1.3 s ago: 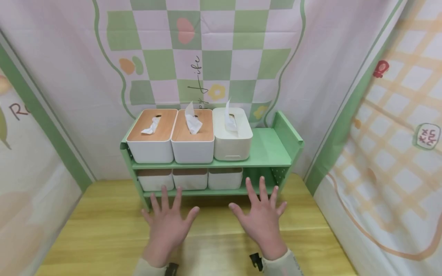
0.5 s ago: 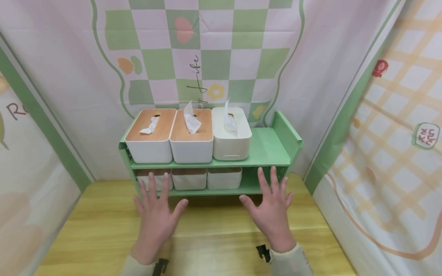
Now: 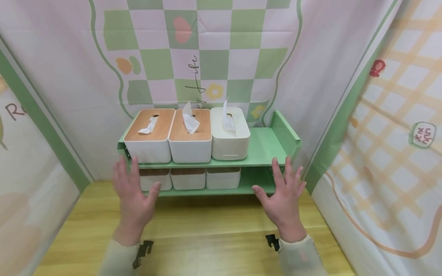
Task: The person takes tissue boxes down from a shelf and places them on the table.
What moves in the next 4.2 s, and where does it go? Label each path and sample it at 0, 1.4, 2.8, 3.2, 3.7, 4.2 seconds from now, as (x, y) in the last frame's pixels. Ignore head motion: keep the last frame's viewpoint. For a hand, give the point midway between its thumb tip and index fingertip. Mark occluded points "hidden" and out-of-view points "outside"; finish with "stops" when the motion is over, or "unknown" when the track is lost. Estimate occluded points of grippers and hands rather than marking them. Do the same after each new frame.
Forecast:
left hand: (156, 171) (125, 138) (130, 133) stops
right hand: (273, 173) (305, 136) (309, 134) stops

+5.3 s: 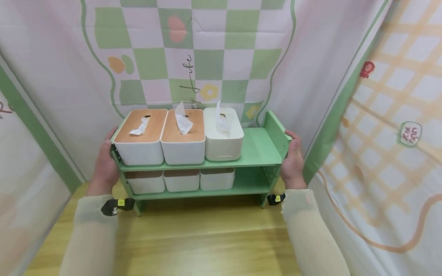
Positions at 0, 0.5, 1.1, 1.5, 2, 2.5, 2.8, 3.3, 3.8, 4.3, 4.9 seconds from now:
right hand: (301, 135) (298, 135) (294, 134) (296, 135) (296, 134) (295, 133) (292, 131) (277, 130) (239, 133) (224, 144) (224, 144)

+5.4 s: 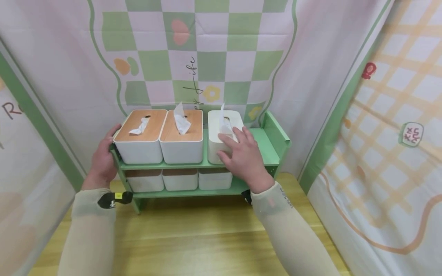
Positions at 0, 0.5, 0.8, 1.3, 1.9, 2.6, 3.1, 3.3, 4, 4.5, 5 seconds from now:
cream white tissue box: (226, 136) (227, 138) (230, 139) (233, 140) (235, 142) (236, 143) (236, 142) (236, 142) (239, 144) (238, 144) (241, 148)
right hand: (229, 144) (230, 145) (232, 147) (231, 147) (232, 149) (273, 146) (267, 143) (265, 143) (275, 150) (265, 148) (268, 154)

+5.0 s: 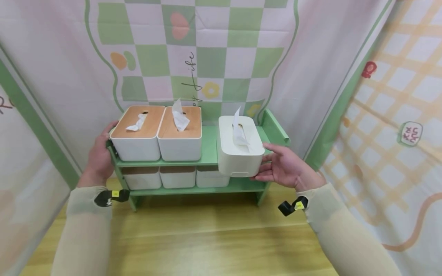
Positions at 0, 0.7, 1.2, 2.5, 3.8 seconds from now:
cream white tissue box: (240, 146) (241, 148) (241, 148) (244, 150) (261, 164)
right hand: (267, 153) (266, 155) (265, 153) (268, 155) (288, 170)

